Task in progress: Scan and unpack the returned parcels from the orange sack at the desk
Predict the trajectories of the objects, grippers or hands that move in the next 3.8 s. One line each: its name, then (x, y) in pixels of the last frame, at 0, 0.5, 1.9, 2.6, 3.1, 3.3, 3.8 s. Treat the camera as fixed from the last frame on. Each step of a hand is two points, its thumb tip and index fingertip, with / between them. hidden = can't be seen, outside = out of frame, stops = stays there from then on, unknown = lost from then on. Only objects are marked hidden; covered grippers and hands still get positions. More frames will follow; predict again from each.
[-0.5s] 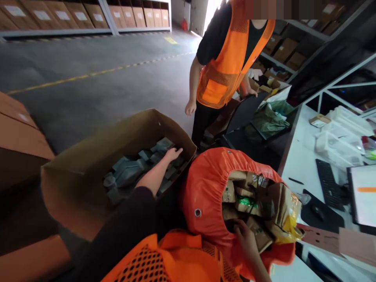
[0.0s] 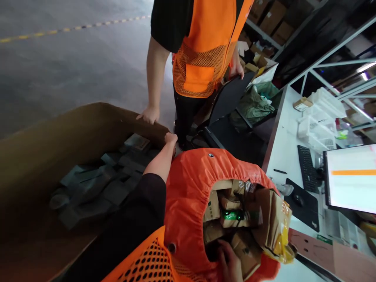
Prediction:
orange sack of parcels: (220, 215) (217, 213) (235, 247) (233, 232) (233, 227) (239, 231) (247, 246)
large open cardboard box: (88, 184) (106, 170) (89, 158) stops
left hand: (178, 133)/(173, 135) (176, 126)/(175, 123) (241, 222)/(241, 221) (242, 224)/(237, 224) (234, 226)/(228, 235) (230, 238)/(221, 247) outside
right hand: (218, 248)/(215, 243) (216, 243)/(214, 242) outside (242, 223)/(241, 209) (240, 234)/(241, 246) (241, 251)/(239, 259) outside

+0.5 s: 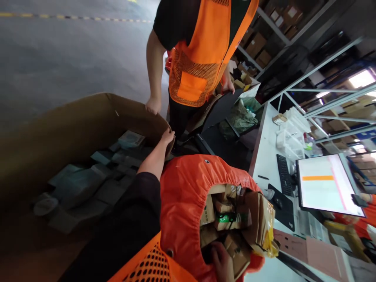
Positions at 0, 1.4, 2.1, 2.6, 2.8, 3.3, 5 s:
orange sack of parcels: (211, 219) (230, 250) (229, 236) (229, 230) (235, 233) (243, 246) outside
large open cardboard box: (88, 176) (71, 162) stops
left hand: (174, 133)/(172, 130) (235, 226)/(234, 225) (237, 226)/(233, 227) (229, 229)/(225, 239) (227, 241)/(220, 251) outside (291, 202)/(275, 188)
right hand: (212, 249)/(209, 249) outside (237, 226)/(236, 213) (235, 237)/(236, 249) (236, 252)/(235, 262) outside outside

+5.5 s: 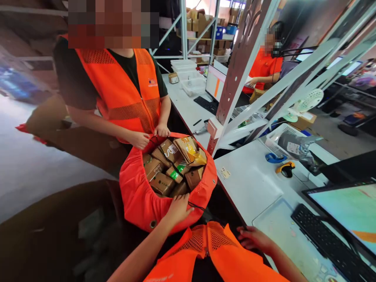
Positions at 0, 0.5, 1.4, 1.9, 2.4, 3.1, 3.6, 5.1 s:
orange sack of parcels: (169, 179) (178, 181) (186, 199) (187, 198) (180, 193) (185, 196) (191, 202) (177, 185)
left hand: (191, 207)/(191, 198) (195, 208)/(191, 204) (211, 239)/(201, 237) (222, 268)/(216, 263) (208, 240)/(204, 231) (197, 259)/(192, 257) outside/(198, 271) (103, 243)/(100, 236)
right hand: (242, 228)/(244, 235) (201, 193)/(192, 189) (227, 209)/(225, 211) (242, 224)/(228, 223) (228, 207)/(222, 206) (237, 205)/(230, 205) (246, 218)/(234, 214) (236, 181)/(238, 184)

